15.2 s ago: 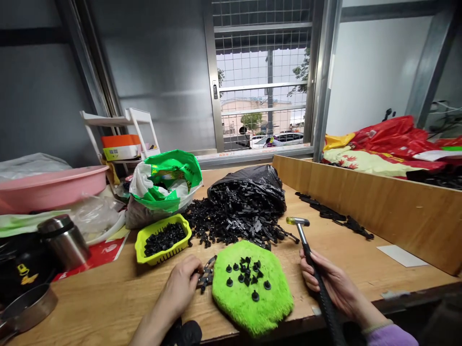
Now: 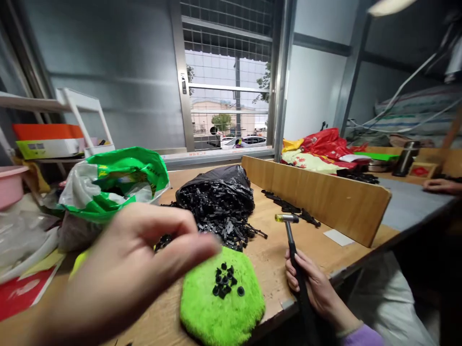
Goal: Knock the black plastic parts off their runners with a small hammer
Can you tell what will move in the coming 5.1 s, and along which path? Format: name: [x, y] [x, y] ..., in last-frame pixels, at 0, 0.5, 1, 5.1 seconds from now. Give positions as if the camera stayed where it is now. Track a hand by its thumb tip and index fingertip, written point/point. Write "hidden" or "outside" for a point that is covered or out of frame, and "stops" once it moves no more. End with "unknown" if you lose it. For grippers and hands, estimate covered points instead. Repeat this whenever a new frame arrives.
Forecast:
small hammer with black handle: [297, 264] [297, 257] [299, 261] [240, 261]
black plastic runner with parts: hidden [257, 231] [254, 233] [201, 269]
left hand: [202, 222]/[175, 253] [248, 244]/[248, 245] [242, 242]/[247, 243] [204, 262]/[201, 262]
right hand: [294, 255]/[289, 257] [295, 251]/[289, 255] [297, 252]/[290, 255] [252, 267]/[251, 275]

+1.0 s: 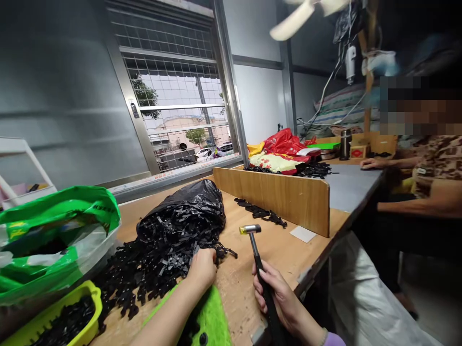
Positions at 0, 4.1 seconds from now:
small hammer with black handle: [262, 276] [197, 298]
black plastic runner with parts: [222, 252] [156, 323]
left hand: [211, 266]/[216, 266] [159, 312]/[157, 312]
right hand: [258, 266]/[254, 271] [207, 304]/[210, 313]

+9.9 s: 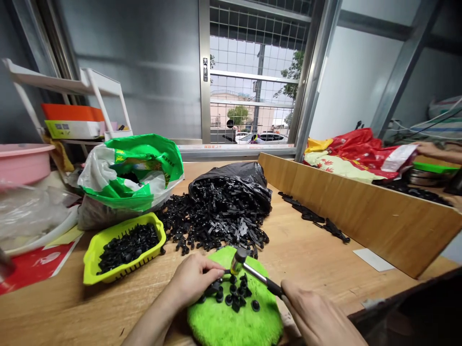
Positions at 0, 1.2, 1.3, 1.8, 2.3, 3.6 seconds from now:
small hammer with black handle: [270, 285] [279, 289] [270, 281] [271, 276] [270, 276] [284, 282]
black plastic runner with parts: [215, 287] [202, 267] [200, 266] [212, 255] [221, 253] [229, 254]
left hand: [222, 272]/[226, 272] [205, 266]/[202, 258] [204, 266]/[200, 260] [212, 251]/[206, 249] [219, 247]/[216, 247] [227, 247]/[221, 249]
right hand: [285, 295]/[288, 307] [294, 302]/[297, 316] [285, 293]/[291, 308] [281, 287]/[284, 296] [283, 291]/[284, 295] [294, 293]/[295, 306]

